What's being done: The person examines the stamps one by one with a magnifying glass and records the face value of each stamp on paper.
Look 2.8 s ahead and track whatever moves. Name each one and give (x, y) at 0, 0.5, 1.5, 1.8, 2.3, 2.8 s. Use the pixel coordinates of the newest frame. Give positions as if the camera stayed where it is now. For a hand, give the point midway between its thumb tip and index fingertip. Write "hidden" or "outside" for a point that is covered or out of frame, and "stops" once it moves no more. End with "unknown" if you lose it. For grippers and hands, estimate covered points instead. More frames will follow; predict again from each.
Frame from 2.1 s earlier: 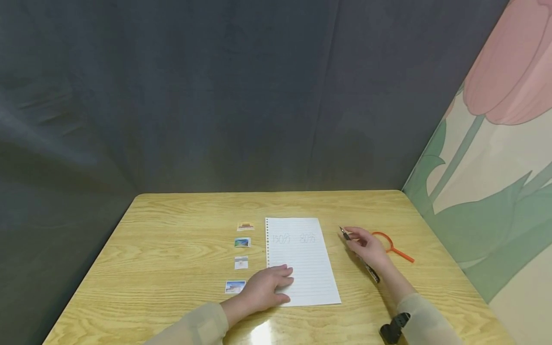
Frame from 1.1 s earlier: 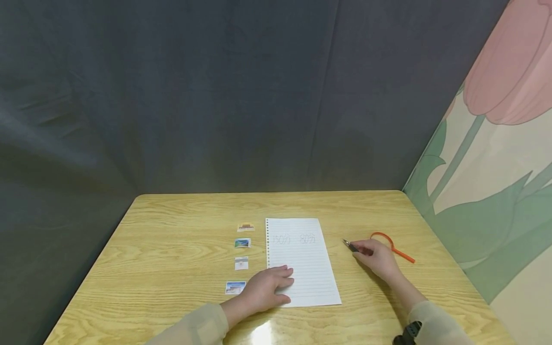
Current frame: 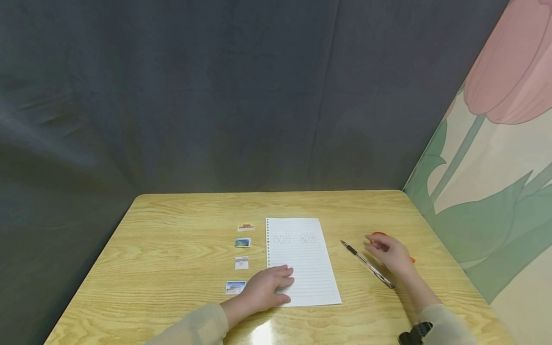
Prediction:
right hand: (372, 243) (390, 241) (403, 250) (403, 251) (402, 252) (403, 245)

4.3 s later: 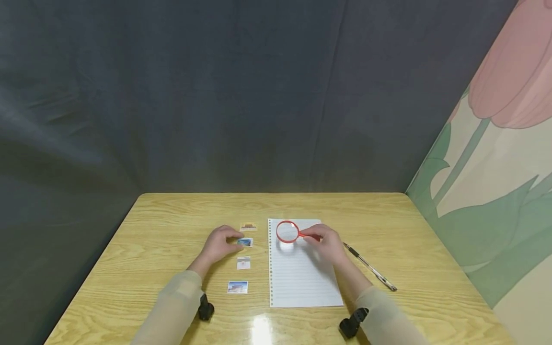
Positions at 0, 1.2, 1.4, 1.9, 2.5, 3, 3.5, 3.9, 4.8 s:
orange magnifying glass: (298, 234) (256, 240) (256, 241) (254, 241) (256, 240) (258, 240) (260, 240) (282, 235) (365, 234)
right hand: (309, 236) (267, 241) (267, 241) (265, 242) (266, 241) (269, 241) (271, 241) (294, 237) (376, 238)

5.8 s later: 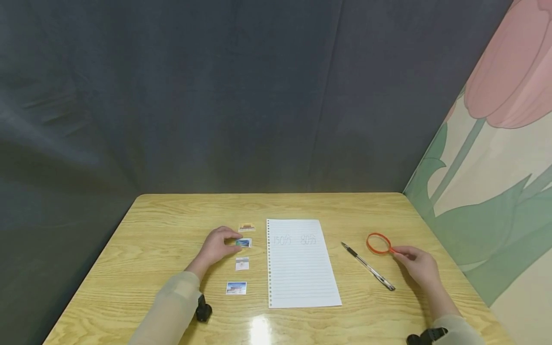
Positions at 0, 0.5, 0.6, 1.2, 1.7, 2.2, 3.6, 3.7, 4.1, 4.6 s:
black and clear pen: (367, 265) (367, 265) (367, 265) (367, 265) (367, 265) (367, 266) (365, 261) (364, 262) (358, 260) (355, 253)
right hand: (400, 252) (397, 255) (398, 255) (391, 244) (366, 247) (361, 253) (361, 247) (361, 246) (359, 243) (353, 241)

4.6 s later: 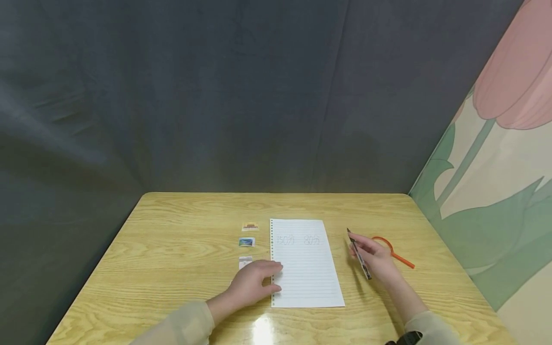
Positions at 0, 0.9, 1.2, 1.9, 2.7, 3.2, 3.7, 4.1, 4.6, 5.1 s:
black and clear pen: (359, 254) (333, 241) (328, 239) (306, 246) (305, 246) (303, 246) (302, 246) (301, 251) (307, 248) (306, 250)
left hand: (287, 277) (288, 291) (281, 299) (285, 297) stops
right hand: (356, 242) (321, 239) (313, 240) (294, 249) (294, 251) (293, 251) (293, 251) (291, 258) (295, 254) (295, 256)

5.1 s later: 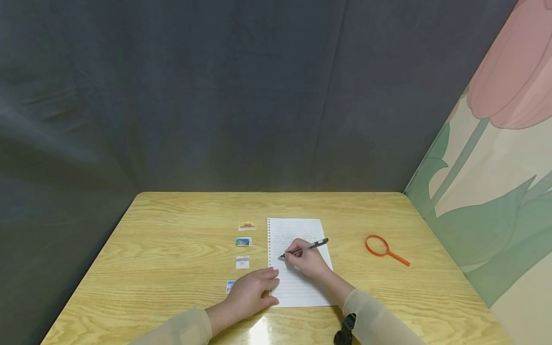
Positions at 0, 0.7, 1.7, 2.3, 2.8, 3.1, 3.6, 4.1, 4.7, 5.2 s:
black and clear pen: (304, 249) (305, 248) (307, 248) (307, 251) (312, 246) (311, 245) (310, 247) (314, 247) stops
right hand: (293, 255) (294, 253) (296, 253) (297, 258) (302, 251) (301, 250) (300, 254) (303, 256) (302, 250) (305, 250)

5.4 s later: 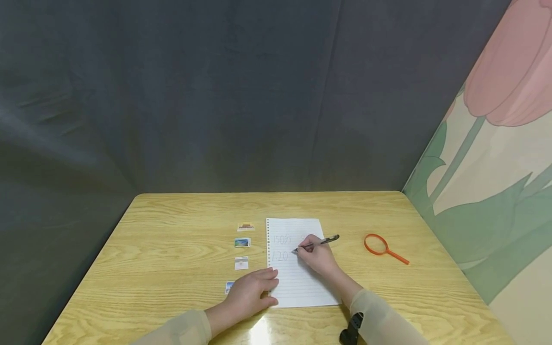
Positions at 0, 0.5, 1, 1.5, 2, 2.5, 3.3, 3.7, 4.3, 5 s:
black and clear pen: (316, 244) (313, 247) (316, 247) (316, 249) (317, 249) (321, 250) (328, 251) (321, 260) (330, 258) (365, 260)
right hand: (306, 250) (304, 253) (306, 252) (305, 256) (307, 255) (311, 257) (314, 248) (316, 245) (327, 238) (356, 243)

